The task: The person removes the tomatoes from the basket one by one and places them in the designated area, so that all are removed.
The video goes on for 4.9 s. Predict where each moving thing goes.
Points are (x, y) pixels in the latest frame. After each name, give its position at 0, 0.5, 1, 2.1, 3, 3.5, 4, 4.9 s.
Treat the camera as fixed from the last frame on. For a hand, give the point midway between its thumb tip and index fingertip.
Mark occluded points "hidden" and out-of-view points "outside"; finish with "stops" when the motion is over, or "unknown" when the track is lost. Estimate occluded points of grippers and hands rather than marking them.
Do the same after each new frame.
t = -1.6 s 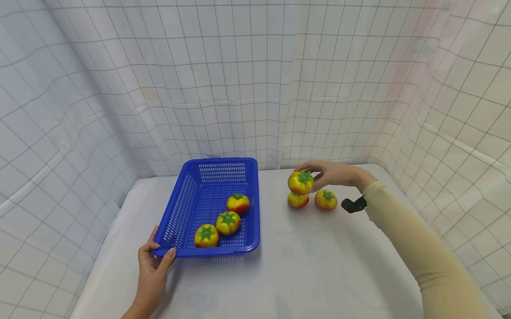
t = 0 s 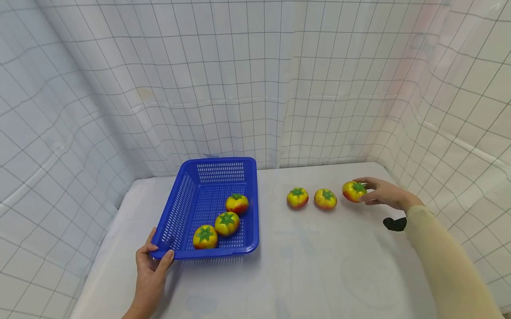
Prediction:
right hand: (348, 191) (349, 195) (348, 196) (349, 196) (350, 179) (322, 173) (286, 175) (232, 186)

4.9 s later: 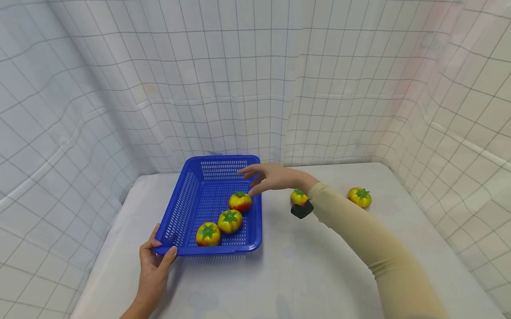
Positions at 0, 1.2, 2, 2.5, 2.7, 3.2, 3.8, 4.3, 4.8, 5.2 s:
yellow-red tomato: (208, 235) (208, 235) (208, 235) (207, 236) (207, 236) (207, 236) (206, 235) (203, 215) (227, 192) (250, 183)
right hand: (236, 184) (199, 223) (199, 233) (200, 236) (200, 236) (199, 237) (198, 236) (195, 216) (217, 191) (241, 183)

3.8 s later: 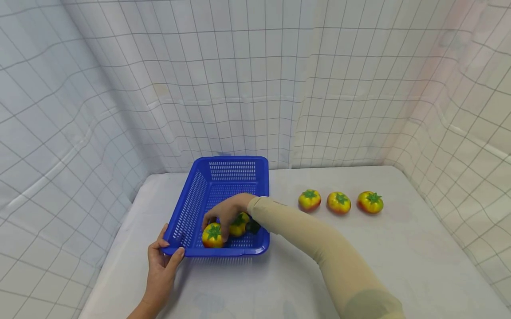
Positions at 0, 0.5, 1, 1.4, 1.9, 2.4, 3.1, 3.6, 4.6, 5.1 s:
yellow-red tomato: (213, 236) (210, 216) (234, 193) (258, 185) (281, 192) (298, 206) (312, 225) (314, 230) stops
right hand: (205, 237) (202, 217) (225, 193) (249, 184) (272, 190) (289, 205) (303, 224) (305, 228) stops

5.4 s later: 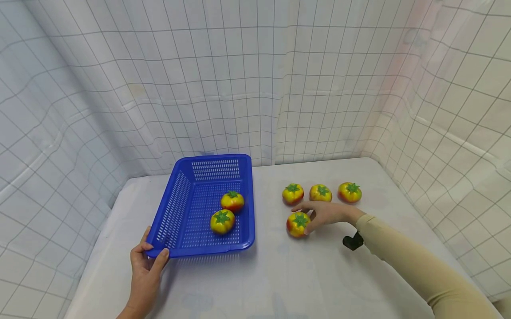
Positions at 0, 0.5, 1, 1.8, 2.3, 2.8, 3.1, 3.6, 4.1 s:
right hand: (290, 222) (293, 219) (297, 214) (286, 189) (265, 180) (243, 179) (233, 179) (219, 183) (218, 191)

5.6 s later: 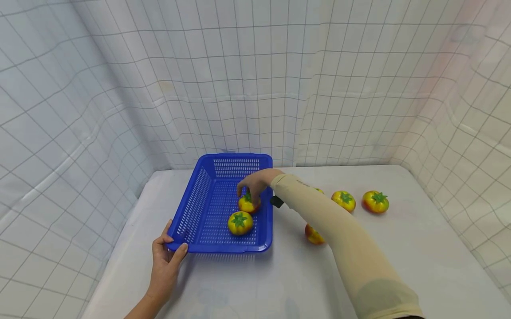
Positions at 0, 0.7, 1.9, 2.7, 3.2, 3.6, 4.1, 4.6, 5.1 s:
yellow-red tomato: (249, 203) (247, 203) (245, 192) (268, 185) (292, 188) (310, 195) (336, 204) (350, 216) (354, 230)
right hand: (238, 201) (239, 203) (236, 191) (259, 185) (282, 188) (300, 194) (327, 202) (341, 215) (347, 229)

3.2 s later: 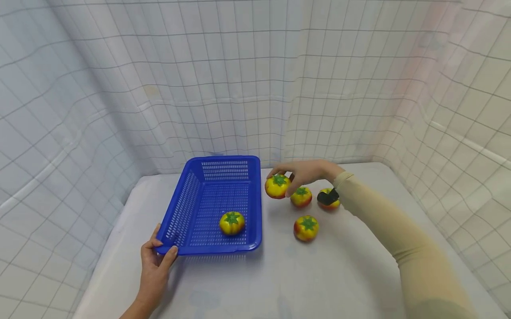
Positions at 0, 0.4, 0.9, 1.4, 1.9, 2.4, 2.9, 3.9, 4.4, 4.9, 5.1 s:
yellow-red tomato: (278, 186) (295, 192) (320, 200) (333, 211) (338, 225) stops
right hand: (269, 187) (287, 192) (312, 199) (326, 211) (333, 225) (331, 227) (330, 227) (330, 226) (338, 220) (331, 204) (320, 197)

